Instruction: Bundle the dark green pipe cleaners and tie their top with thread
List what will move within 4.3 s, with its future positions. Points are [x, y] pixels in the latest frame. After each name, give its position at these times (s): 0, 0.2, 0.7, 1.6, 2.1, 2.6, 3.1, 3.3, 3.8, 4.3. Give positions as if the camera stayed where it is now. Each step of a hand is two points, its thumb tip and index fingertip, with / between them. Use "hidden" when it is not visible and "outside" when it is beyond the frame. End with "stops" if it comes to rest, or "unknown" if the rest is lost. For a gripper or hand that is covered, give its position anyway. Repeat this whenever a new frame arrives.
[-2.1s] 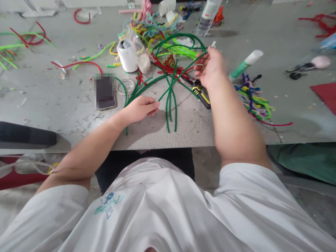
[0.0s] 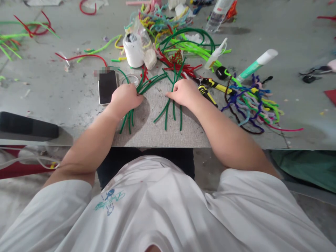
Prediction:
dark green pipe cleaner: hidden hidden hidden [180, 74] [170, 71] [186, 58] [182, 53] [173, 58] [161, 50] [163, 47]
bunch of dark green pipe cleaners: [174, 97] [175, 96] [168, 114] [162, 116] stops
left hand: [137, 97]/[135, 98] [139, 95]/[137, 97] [140, 96]/[138, 99] [144, 84]/[138, 89] [161, 95]/[155, 100] [165, 107]/[157, 113] [162, 105]/[157, 110] [159, 103]/[155, 108] stops
right hand: [167, 96]/[170, 97] [171, 93]/[174, 85] [164, 110]/[163, 104] [179, 80]/[180, 82] [150, 86]/[159, 93] [163, 64]/[184, 73] [156, 71]/[172, 82] [153, 90]/[164, 97] [154, 96]/[163, 99] [155, 92]/[162, 98]

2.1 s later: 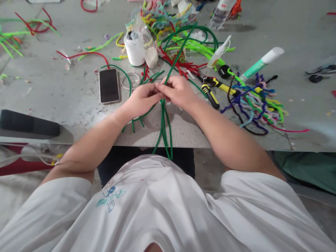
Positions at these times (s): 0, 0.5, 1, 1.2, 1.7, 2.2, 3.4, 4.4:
dark green pipe cleaner: [172, 69] [188, 55] [184, 50] [175, 55] [163, 47] [165, 45] [168, 66] [163, 55]
left hand: [162, 94]/[156, 99] [166, 106]/[158, 112] [163, 104]/[158, 109] [160, 102]/[156, 107] [158, 102]/[157, 106] [159, 101]/[157, 105] [163, 93]/[163, 95] [163, 96]/[161, 98]
right hand: [151, 85]/[160, 91] [165, 62]/[186, 71] [158, 69]/[173, 80] [154, 89]/[165, 96] [156, 94]/[164, 98] [156, 91]/[163, 97] [155, 83]/[164, 90] [153, 90]/[159, 88]

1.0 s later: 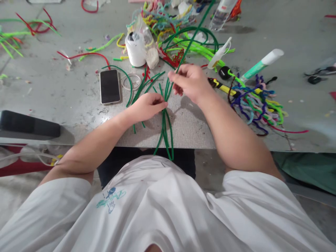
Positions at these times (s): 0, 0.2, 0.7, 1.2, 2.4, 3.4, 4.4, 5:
dark green pipe cleaner: [186, 52] [176, 57] [164, 49] [167, 47] [170, 67] [165, 57] [173, 54] [169, 58]
left hand: [165, 105]/[159, 110] [161, 103]/[158, 108] [159, 103]/[158, 107] [160, 102]/[158, 106] [164, 94]/[164, 96] [164, 98]/[163, 99] [163, 102]/[163, 96] [164, 103]/[164, 96]
right hand: [159, 70]/[174, 81] [155, 90]/[166, 97] [157, 95]/[166, 99] [157, 92]/[165, 98] [157, 85]/[165, 92] [154, 91]/[160, 89] [152, 88]/[164, 85] [152, 84]/[166, 83]

